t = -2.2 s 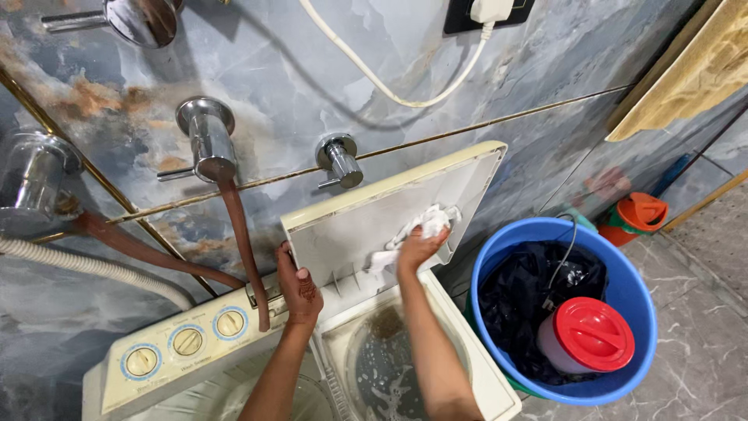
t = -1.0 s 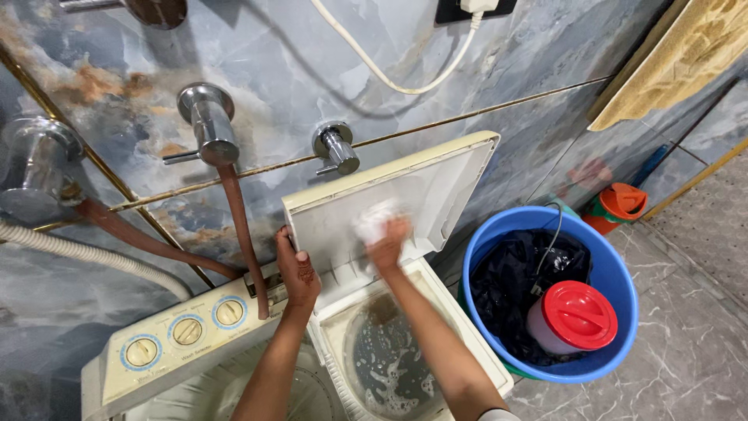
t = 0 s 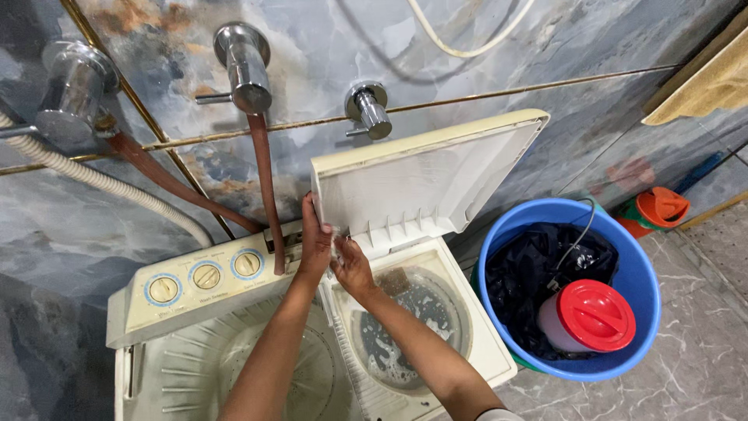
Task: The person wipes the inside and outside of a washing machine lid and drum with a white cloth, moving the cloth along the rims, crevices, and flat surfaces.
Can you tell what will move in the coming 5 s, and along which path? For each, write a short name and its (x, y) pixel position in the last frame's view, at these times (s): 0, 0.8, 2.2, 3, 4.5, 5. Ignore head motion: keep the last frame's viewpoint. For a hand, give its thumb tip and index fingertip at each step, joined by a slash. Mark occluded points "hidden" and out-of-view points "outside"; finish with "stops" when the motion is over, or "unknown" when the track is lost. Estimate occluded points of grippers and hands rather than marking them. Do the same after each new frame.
white cloth: (338, 248) (346, 234) (370, 266) (368, 280) (368, 314) (386, 312)
left hand: (326, 228)/(324, 194) (331, 261)/(320, 220) (335, 266)/(317, 219) (332, 263)/(327, 221) (330, 262)/(324, 221) (330, 264)/(320, 223)
right hand: (331, 257)/(335, 233) (334, 256)/(330, 237) (335, 266)/(326, 249) (336, 274)/(339, 243) (353, 294)/(332, 269) (373, 287)/(375, 257)

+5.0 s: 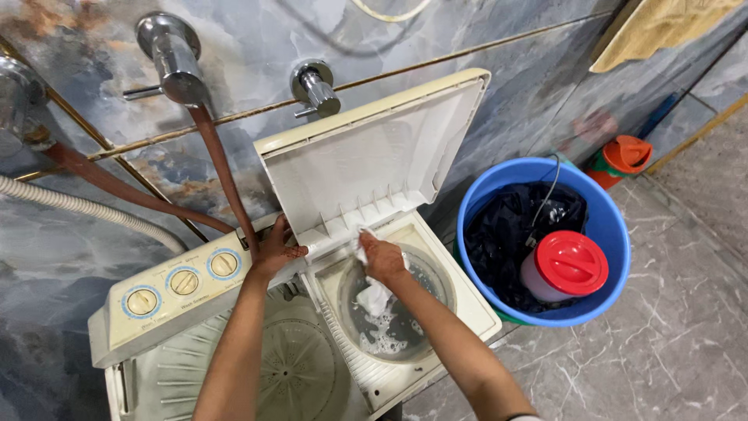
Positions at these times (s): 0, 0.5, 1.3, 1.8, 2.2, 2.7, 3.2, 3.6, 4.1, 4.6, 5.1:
white cloth: (374, 290) (351, 291) (354, 289) (371, 273) (372, 301) (357, 285) (376, 281) (372, 273) (386, 248) (380, 280) (390, 286)
left hand: (312, 251)/(296, 212) (318, 247)/(293, 213) (324, 258)/(295, 224) (320, 256)/(298, 221) (320, 257)/(297, 221) (319, 259)/(298, 224) (315, 257)/(297, 225) (317, 259)/(291, 223) (314, 245)/(268, 230) (387, 247)/(371, 229) (379, 246)/(382, 247)
right hand: (358, 268)/(357, 239) (347, 266)/(343, 240) (349, 253)/(350, 223) (342, 237)/(341, 222) (357, 270)/(352, 243) (348, 262)/(345, 236) (370, 258)/(366, 234) (367, 255)/(355, 230) (380, 244)/(387, 235) (384, 258)/(394, 249) (402, 254)/(417, 242)

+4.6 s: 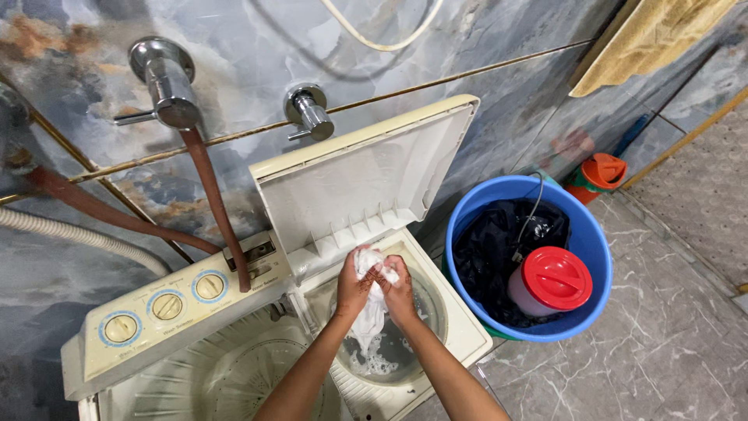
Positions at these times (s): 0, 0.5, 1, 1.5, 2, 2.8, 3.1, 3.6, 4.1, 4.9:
white cloth: (370, 298) (381, 303) (370, 308) (380, 309) (360, 295) (357, 295) (352, 300) (350, 314) (356, 301) (342, 308)
left hand: (378, 265)/(361, 246) (369, 263)/(372, 264) (375, 266)/(370, 239) (358, 291)/(357, 265) (326, 275)/(334, 255) (320, 263)/(320, 246) (321, 264)/(323, 247) (318, 259)/(320, 250) (319, 265)/(322, 252) (319, 280)/(316, 274)
right hand: (374, 276)/(384, 267) (393, 271)/(407, 259) (375, 272)/(381, 243) (371, 275)/(365, 264) (347, 239)/(343, 233) (351, 249)/(347, 229) (353, 271)/(348, 238) (359, 277)/(357, 240) (355, 270)/(341, 239) (336, 278)/(337, 238)

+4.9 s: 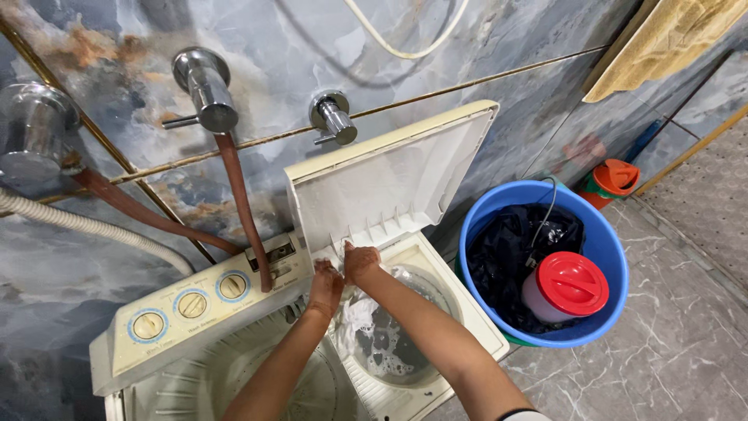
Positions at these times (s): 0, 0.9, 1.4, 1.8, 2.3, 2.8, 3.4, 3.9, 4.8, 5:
white cloth: (355, 309) (348, 316) (356, 308) (362, 305) (386, 311) (375, 294) (382, 291) (393, 300) (397, 296) (391, 296)
left hand: (332, 281)/(329, 275) (332, 272)/(329, 261) (327, 278)/(324, 277) (326, 273)/(324, 271) (331, 273)/(336, 261) (340, 264)/(353, 245) stops
right hand: (349, 279)/(350, 240) (350, 280)/(355, 238) (352, 281)/(340, 241) (357, 273)/(348, 235) (384, 275)/(379, 235) (375, 257)/(371, 226) (377, 262)/(378, 226) (382, 268)/(374, 238) (395, 258)/(393, 227) (392, 258)/(388, 227)

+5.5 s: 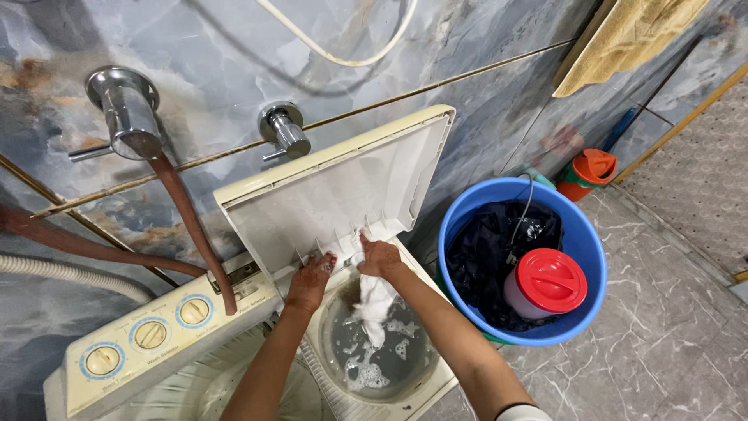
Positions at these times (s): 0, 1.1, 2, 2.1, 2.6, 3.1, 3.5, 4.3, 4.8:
white cloth: (374, 299) (387, 291) (385, 315) (383, 314) (392, 330) (392, 328) (396, 294) (379, 285) (396, 290)
left hand: (322, 271)/(331, 254) (397, 284)/(375, 253) (383, 261)/(372, 271) (386, 275)/(379, 278) (384, 284)/(379, 272) (359, 291)/(364, 277) (320, 276)/(333, 251) (330, 273)/(337, 253) (321, 273)/(334, 255)
right hand: (370, 265)/(364, 232) (397, 285)/(391, 253) (398, 281)/(395, 262) (403, 275)/(398, 266) (406, 279)/(400, 275) (384, 265)/(391, 247) (380, 235)/(385, 230) (378, 239)/(380, 226) (382, 247)/(385, 221)

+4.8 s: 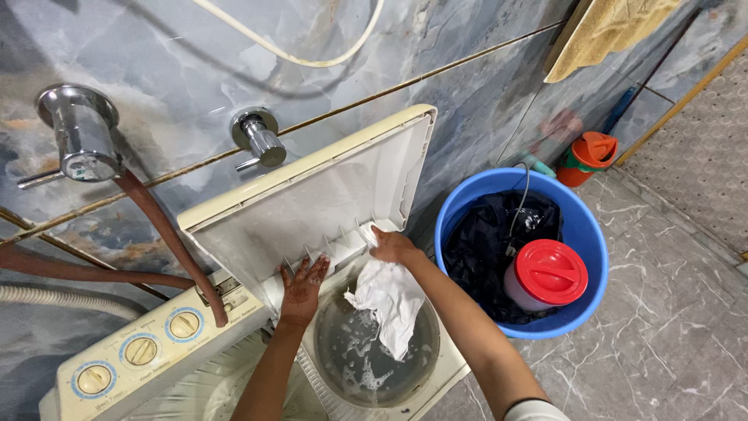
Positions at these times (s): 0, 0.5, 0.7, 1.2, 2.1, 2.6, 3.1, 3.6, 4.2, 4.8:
white cloth: (389, 295) (383, 297) (379, 299) (386, 295) (367, 258) (387, 295) (375, 235) (377, 299) (340, 348) (351, 349)
left hand: (311, 281)/(324, 262) (306, 283)/(323, 260) (308, 282)/(323, 259) (308, 283)/(320, 262) (312, 284)/(328, 260) (308, 283)/(324, 257) (269, 296)/(245, 290) (277, 294)/(267, 282) (287, 298)/(267, 280) (321, 341)/(318, 333)
right hand: (373, 252)/(376, 224) (377, 253)/(374, 232) (373, 262)/(375, 237) (389, 249)/(391, 226) (396, 231)/(400, 221) (396, 266)/(411, 245) (342, 228)/(364, 208) (371, 342)/(368, 311) (324, 379)/(320, 355) (338, 373)/(328, 352)

